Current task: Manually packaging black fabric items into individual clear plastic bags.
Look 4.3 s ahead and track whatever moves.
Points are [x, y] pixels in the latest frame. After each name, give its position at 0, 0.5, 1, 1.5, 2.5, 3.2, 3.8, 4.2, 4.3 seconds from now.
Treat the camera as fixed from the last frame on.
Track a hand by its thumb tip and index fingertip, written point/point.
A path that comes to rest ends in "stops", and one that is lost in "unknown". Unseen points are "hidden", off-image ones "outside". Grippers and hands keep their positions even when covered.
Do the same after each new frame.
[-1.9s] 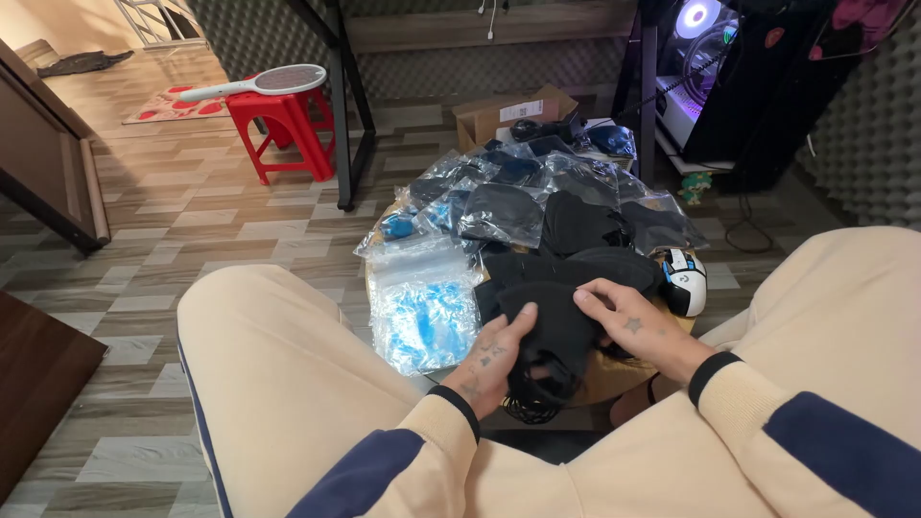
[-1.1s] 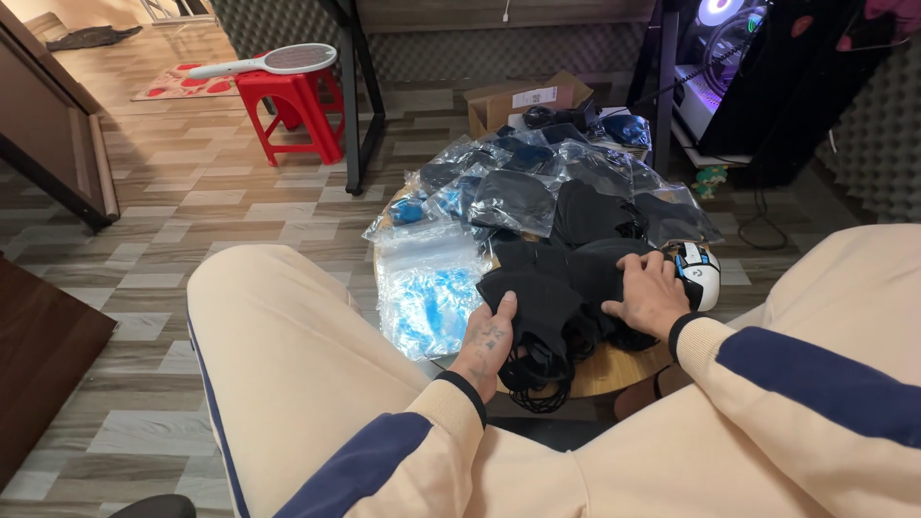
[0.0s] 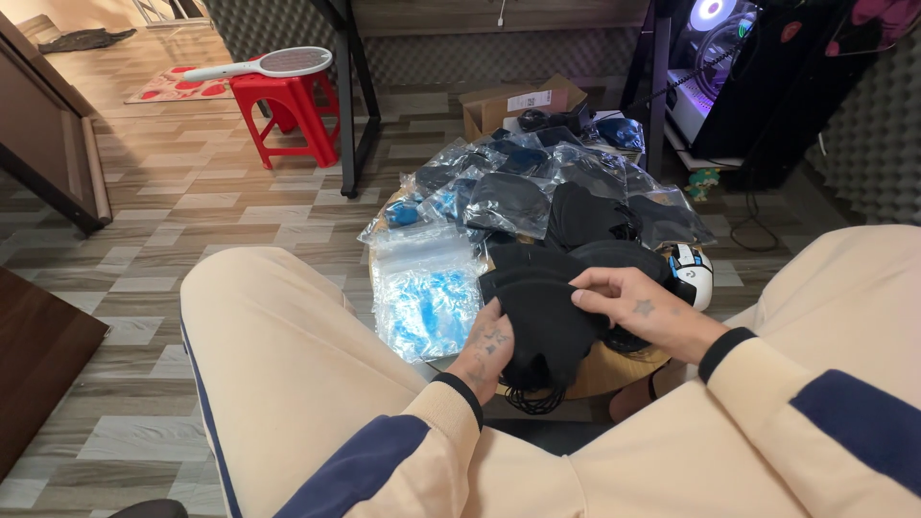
stack of black fabric pieces: [535, 314] [546, 319] [556, 312] [561, 318] [584, 275] [588, 277] [581, 253] [591, 197] [595, 197]
clear plastic bag: [424, 292] [424, 292] [424, 292] [424, 292] [424, 292] [442, 285] [453, 284] [511, 266] [520, 266]
left hand: [528, 288]/[511, 293] [524, 262]/[522, 290] [505, 249]/[529, 250] [531, 264]/[541, 264] [481, 300]/[449, 290] [424, 288]/[389, 287] [437, 248]/[423, 239] [488, 235]/[480, 236] [501, 237]/[492, 238]
right hand: [580, 299]/[568, 298] [584, 298]/[590, 289] [586, 282]/[576, 296] [586, 281]/[577, 295] [594, 271]/[598, 266] [593, 274]/[601, 268] [600, 249]/[598, 244] [604, 195]/[607, 187] [606, 196]/[609, 186]

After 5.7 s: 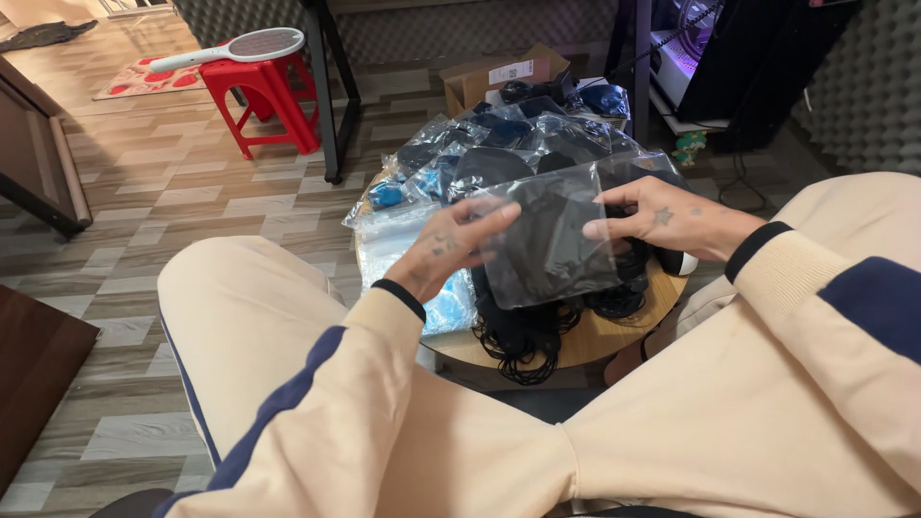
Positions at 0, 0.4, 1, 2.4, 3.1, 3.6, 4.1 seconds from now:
stack of black fabric pieces: [550, 233] [539, 235] [541, 198] hidden hidden hidden hidden
clear plastic bag: [547, 236] [539, 234] [544, 192] hidden hidden hidden hidden
left hand: [518, 204]/[497, 202] [521, 210]/[506, 204] [505, 219]/[509, 218] [543, 266]/[540, 266] [542, 271]/[539, 270] [547, 277]/[543, 276] [521, 278]/[524, 276]
right hand: [580, 238]/[580, 234] [577, 230]/[576, 220] [598, 220]/[596, 228] [911, 150]/[912, 152] [892, 217]/[895, 212] unknown

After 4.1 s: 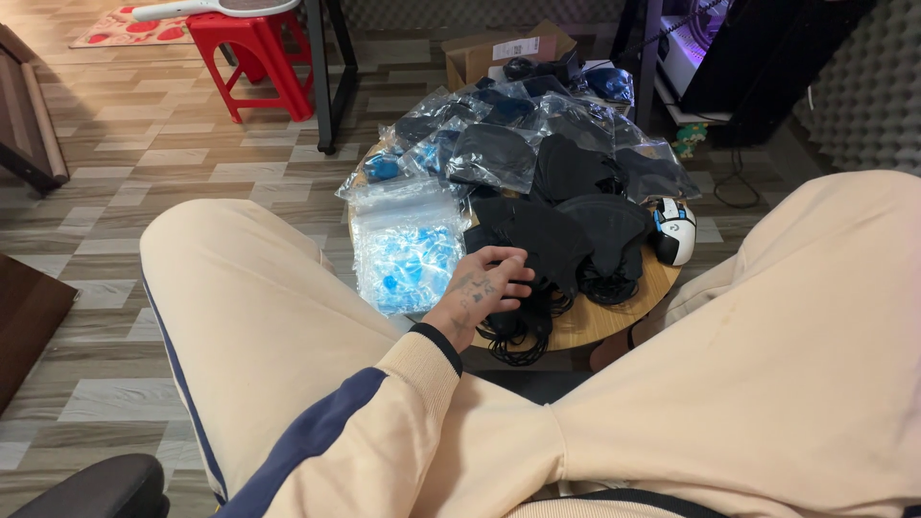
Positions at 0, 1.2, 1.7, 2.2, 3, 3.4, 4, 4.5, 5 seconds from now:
stack of black fabric pieces: hidden [583, 237] [574, 246] [511, 271] [501, 269] [501, 268] [491, 261] [514, 270] [523, 274]
black fabric piece: hidden hidden hidden [604, 223] [604, 223] [593, 229] [567, 233] [528, 281] [532, 270]
left hand: [516, 259]/[520, 257] [499, 265]/[508, 264] [514, 233]/[507, 245] [507, 257]/[487, 273] [496, 253]/[478, 263] [492, 254]/[476, 263] [483, 245]/[470, 256] [500, 247]/[497, 258] [485, 207]/[493, 241]
right hand: [854, 135]/[855, 128] [568, 250]/[583, 214] [603, 224]/[599, 218] [569, 253]/[558, 247] [560, 275]/[553, 264] [570, 252]/[581, 228] [598, 212]/[593, 202] [559, 264]/[547, 256] [561, 261]/[567, 256]

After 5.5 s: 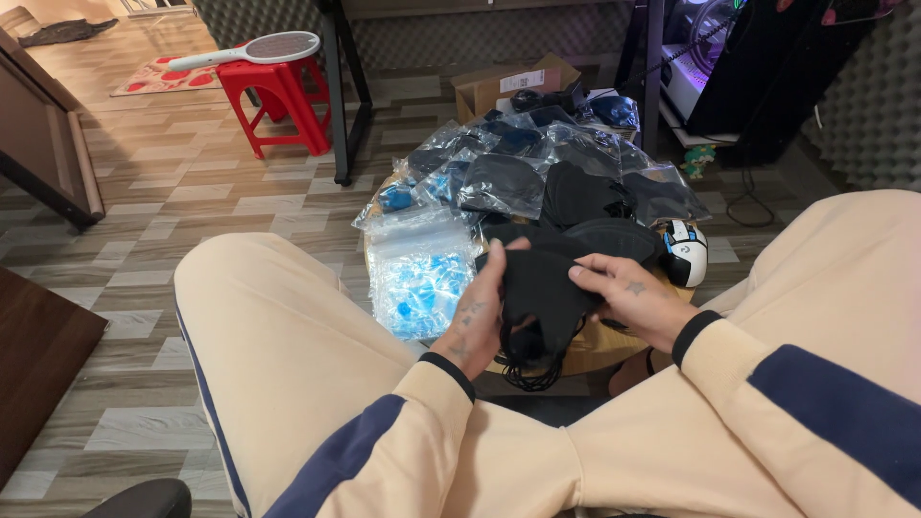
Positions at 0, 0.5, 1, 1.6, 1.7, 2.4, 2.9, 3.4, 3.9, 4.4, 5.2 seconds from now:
stack of black fabric pieces: [544, 294] [547, 294] [524, 292] [516, 291] [517, 291] [514, 291] [505, 288] [533, 296] [543, 302] [549, 300] [526, 296]
black fabric piece: [613, 239] [613, 239] [613, 239] [613, 239] [608, 244] [592, 256] [584, 282] [545, 295] [548, 296] hidden hidden
left hand: [494, 241]/[518, 244] [501, 238]/[531, 242] [503, 267]/[494, 285] [499, 267]/[488, 281] [499, 268]/[487, 283] [497, 268]/[482, 282] [486, 268]/[477, 281] [530, 265]/[526, 278] [518, 247]/[513, 276] [501, 244]/[528, 240] [509, 277]/[494, 293]
right hand: [575, 272]/[564, 274] [574, 271]/[559, 278] [581, 284]/[579, 276] [578, 282]/[592, 246] [578, 287]/[591, 246] [604, 250]/[599, 243] [612, 261]/[604, 257] [578, 278]/[583, 275] [580, 274]/[578, 270] [581, 273]/[563, 283] [580, 288]/[575, 286]

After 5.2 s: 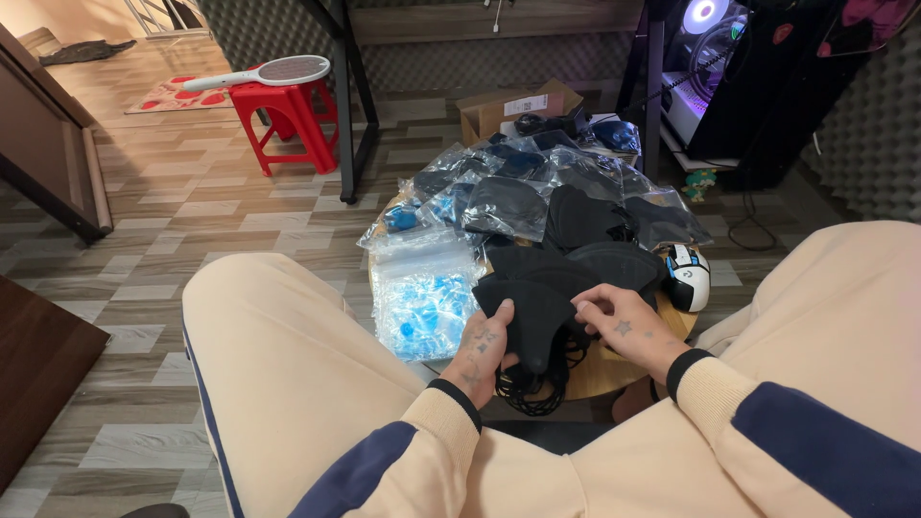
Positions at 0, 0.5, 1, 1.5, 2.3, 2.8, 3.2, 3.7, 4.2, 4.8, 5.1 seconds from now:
stack of black fabric pieces: [528, 314] [525, 314] [520, 317] [517, 317] [504, 303] [530, 323] [543, 327] [547, 325] [552, 323] [532, 319] [514, 312]
black fabric piece: [619, 266] [619, 266] [619, 266] [609, 270] [600, 289] [550, 316] [551, 324] hidden hidden hidden hidden
left hand: [512, 295]/[496, 310] [509, 294]/[494, 309] [501, 298]/[484, 312] [500, 299]/[484, 311] [488, 290]/[478, 304] [531, 292]/[524, 303] [511, 254]/[514, 293] [501, 263]/[525, 265] [507, 262]/[537, 265] [511, 291]/[502, 308] [494, 285]/[483, 301]
right hand: [582, 307]/[577, 304] [573, 297]/[567, 292] [567, 302]/[566, 292] [586, 283]/[595, 260] [612, 266]/[607, 260] [570, 303]/[571, 292] [570, 306]/[569, 294] [579, 296]/[569, 295] [580, 292]/[563, 296] [579, 295]/[572, 299] [573, 298]/[568, 296]

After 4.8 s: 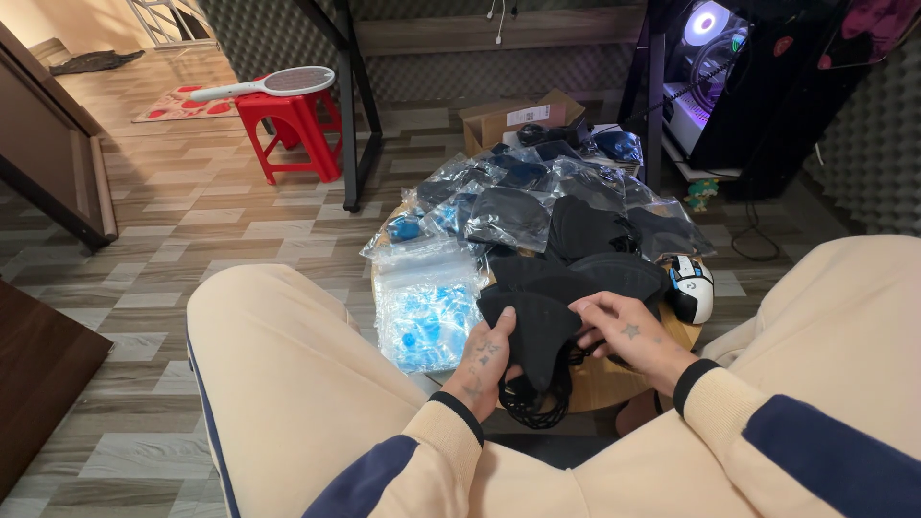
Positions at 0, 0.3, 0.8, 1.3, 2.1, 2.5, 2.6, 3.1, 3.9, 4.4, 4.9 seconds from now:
stack of black fabric pieces: [534, 328] [516, 322] [513, 319] [514, 320] [502, 311] [521, 315] [533, 336] [547, 337] [556, 333] [535, 324] [505, 319]
black fabric piece: [620, 276] [620, 276] [620, 276] [617, 278] [575, 331] [558, 349] [547, 344] [554, 335] hidden hidden hidden
left hand: [513, 300]/[504, 317] [496, 294]/[485, 310] [491, 297]/[480, 310] [491, 302]/[480, 316] [482, 294]/[473, 308] [501, 296]/[495, 310] [520, 293]/[511, 312] [521, 267]/[523, 299] [506, 272]/[543, 272] [513, 298]/[503, 309] [481, 298]/[468, 303]
right hand: [581, 305]/[574, 309] [574, 308]/[570, 305] [561, 316]/[557, 303] [579, 303]/[585, 281] [593, 315]/[583, 320] [587, 324]/[574, 324] [578, 324]/[569, 316] [578, 317]/[583, 311] [583, 303]/[566, 310] [586, 313]/[581, 309] [578, 315]/[572, 289]

